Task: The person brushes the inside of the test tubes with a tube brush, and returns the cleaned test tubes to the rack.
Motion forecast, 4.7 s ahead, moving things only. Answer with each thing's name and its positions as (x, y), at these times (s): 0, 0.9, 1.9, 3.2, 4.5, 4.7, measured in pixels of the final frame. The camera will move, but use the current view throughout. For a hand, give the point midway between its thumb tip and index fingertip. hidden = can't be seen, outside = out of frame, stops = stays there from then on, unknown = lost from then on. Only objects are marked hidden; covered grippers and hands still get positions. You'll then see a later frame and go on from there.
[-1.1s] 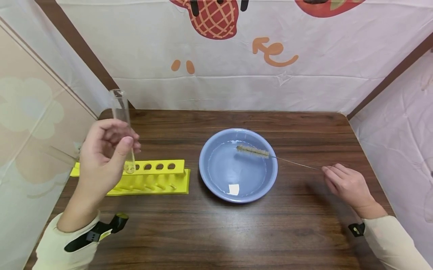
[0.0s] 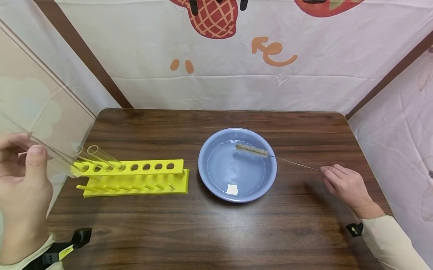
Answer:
clear glass test tube: (37, 144) (46, 146) (64, 154) (86, 163) stops
left hand: (32, 139) (47, 142) (60, 152) (78, 162) (50, 159) (62, 158)

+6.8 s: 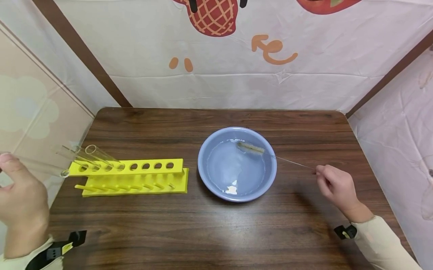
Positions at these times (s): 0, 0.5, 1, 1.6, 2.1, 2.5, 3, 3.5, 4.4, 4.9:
wire-handled tube brush: (269, 154) (268, 159) (265, 161) (262, 161) (261, 161) (263, 157) (269, 151) (269, 154) stops
clear glass test tube: (24, 159) (32, 158) (68, 158) (118, 159) (158, 160) (172, 155) (179, 150) (186, 149) (190, 149) (193, 150)
left hand: outside (16, 146) (62, 150) (118, 153) (165, 154) (178, 152) (188, 147) (193, 146) (198, 150) (201, 150)
right hand: (307, 172) (309, 167) (306, 171) (302, 173) (301, 173) (304, 170) (313, 166) (315, 166) stops

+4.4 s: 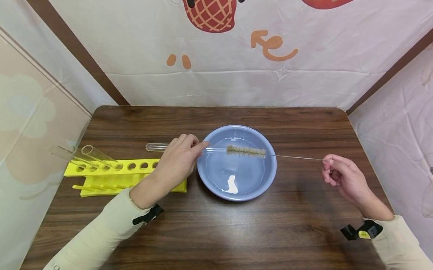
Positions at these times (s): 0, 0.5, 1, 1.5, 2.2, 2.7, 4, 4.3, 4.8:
wire-handled tube brush: (269, 155) (270, 154) (267, 153) (258, 152) (250, 150) (245, 149) (221, 151) stops
clear glass test tube: (188, 149) (191, 149) (193, 150) (196, 150) (200, 149) (201, 149) (219, 151) stops
left hand: (196, 149) (200, 149) (201, 151) (204, 150) (208, 149) (210, 148) (227, 151) stops
right hand: (317, 165) (317, 162) (314, 158) (304, 157) (295, 155) (291, 153) (265, 157) (270, 161) (269, 162)

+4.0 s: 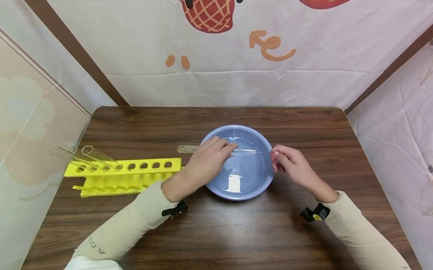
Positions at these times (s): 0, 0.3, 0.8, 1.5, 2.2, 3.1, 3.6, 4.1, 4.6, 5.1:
wire-handled tube brush: (221, 151) (222, 151) (223, 151) (221, 150) (232, 150) (242, 149) (247, 149) (252, 149) (259, 149) (266, 150)
clear glass test tube: (219, 151) (220, 150) (220, 151) (217, 150) (213, 149) (208, 148) (204, 148) (203, 148) stops
left hand: (226, 150) (228, 151) (228, 151) (225, 151) (221, 149) (215, 148) (212, 148) (210, 148) stops
right hand: (264, 157) (269, 160) (268, 161) (269, 158) (276, 154) (290, 152) (296, 152) (302, 151) (310, 152) (317, 151)

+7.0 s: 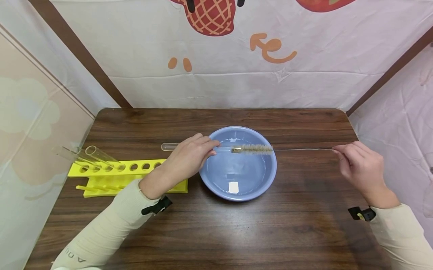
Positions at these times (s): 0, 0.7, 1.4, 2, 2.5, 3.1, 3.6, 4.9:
wire-handled tube brush: (275, 150) (272, 149) (253, 150) (241, 150) (226, 150) (220, 150) (221, 151) (233, 152)
clear glass test tube: (202, 149) (202, 148) (207, 149) (210, 149) (215, 150) (217, 150) (217, 151) (213, 150)
left hand: (209, 149) (209, 149) (214, 150) (218, 150) (222, 151) (224, 151) (224, 153) (219, 153)
right hand: (326, 148) (318, 150) (299, 153) (286, 153) (270, 153) (265, 157) (268, 164) (281, 159)

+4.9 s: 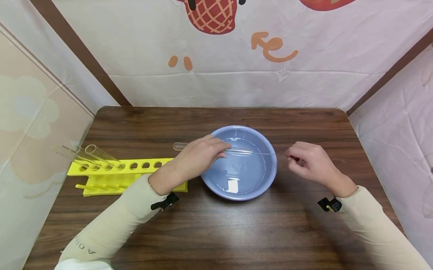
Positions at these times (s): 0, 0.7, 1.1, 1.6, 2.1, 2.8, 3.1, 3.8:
wire-handled tube brush: (234, 151) (244, 151) (250, 150) (258, 149) (264, 148) (270, 148) stops
clear glass test tube: (213, 149) (209, 148) (206, 148) (203, 147) (200, 147) stops
left hand: (220, 152) (215, 151) (212, 150) (209, 149) (207, 149) stops
right hand: (282, 159) (297, 155) (305, 152) (314, 151) (319, 150) (325, 152) stops

